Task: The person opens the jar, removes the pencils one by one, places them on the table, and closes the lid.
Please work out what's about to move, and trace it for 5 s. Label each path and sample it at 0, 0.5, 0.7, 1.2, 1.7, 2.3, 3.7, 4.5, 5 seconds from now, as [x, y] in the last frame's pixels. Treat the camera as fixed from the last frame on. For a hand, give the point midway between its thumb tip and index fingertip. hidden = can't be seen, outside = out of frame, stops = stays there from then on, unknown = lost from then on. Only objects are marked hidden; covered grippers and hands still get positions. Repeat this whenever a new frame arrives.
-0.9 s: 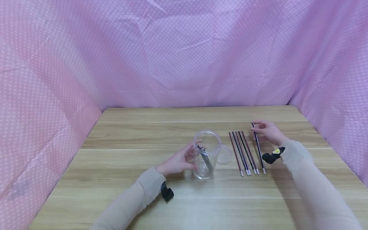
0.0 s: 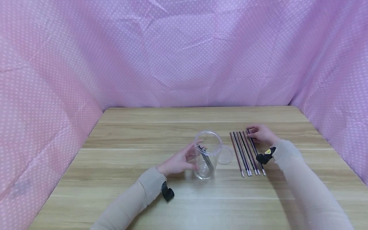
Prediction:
dark blue striped pencil: [256, 151] [260, 154] [261, 156] [262, 155] [252, 140] stops
right hand: [248, 133] [248, 134] [248, 134] [247, 135] [252, 130] [238, 127] [213, 139] [202, 152] [202, 156]

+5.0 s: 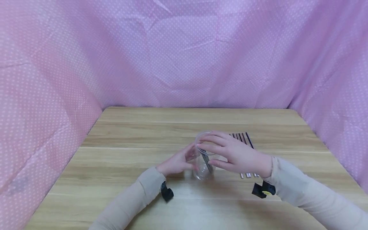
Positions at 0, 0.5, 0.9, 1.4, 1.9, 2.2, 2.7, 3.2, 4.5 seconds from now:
red striped pencil: hidden hidden hidden [210, 157] [210, 159] [209, 159] [210, 160] [210, 154] [229, 117]
right hand: [201, 155] [201, 155] [202, 153] [207, 144] [203, 146] [202, 148] [201, 148] [202, 144] [237, 87]

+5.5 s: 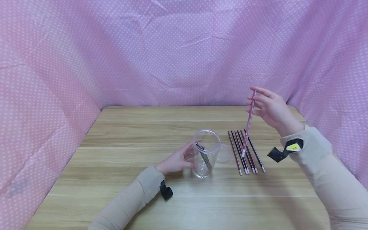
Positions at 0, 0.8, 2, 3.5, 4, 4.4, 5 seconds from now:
red striped pencil: [249, 123] hidden [266, 145] [259, 147] [260, 148] [261, 149] [260, 151]
right hand: [251, 91] [248, 118] [257, 125] [249, 131] [249, 131] [250, 131] [248, 126]

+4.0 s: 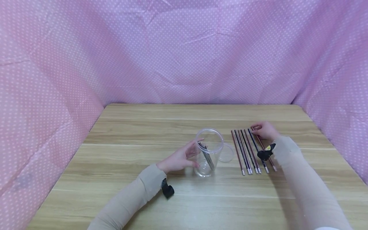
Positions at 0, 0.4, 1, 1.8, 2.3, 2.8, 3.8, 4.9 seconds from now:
right hand: [252, 131] [253, 130] [252, 126] [230, 125] [223, 126] [219, 132] [205, 157] [207, 156]

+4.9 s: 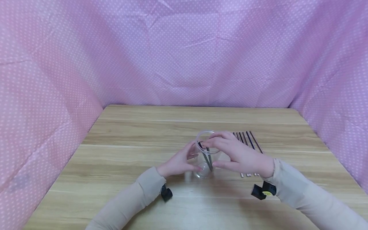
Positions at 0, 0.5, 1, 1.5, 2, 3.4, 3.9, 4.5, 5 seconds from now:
dark blue striped pencil: [210, 158] [211, 157] [210, 156] [209, 155] [208, 156] [208, 140] [215, 126] [225, 117] [231, 130]
right hand: [206, 156] [210, 147] [207, 144] [204, 145] [202, 145] [209, 124] [225, 100] [241, 90] [237, 101]

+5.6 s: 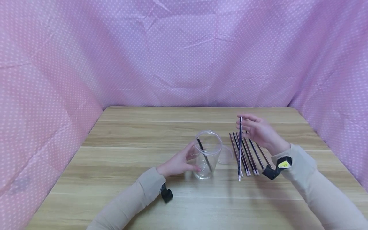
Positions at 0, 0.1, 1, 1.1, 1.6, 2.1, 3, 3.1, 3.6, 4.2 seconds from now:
dark blue striped pencil: [240, 148] [242, 151] [277, 144] [278, 145] [272, 148] [269, 150] [265, 150] stops
right hand: [239, 119] [240, 122] [269, 120] [269, 122] [263, 128] [258, 133] [254, 132] [254, 132] [257, 129] [254, 120]

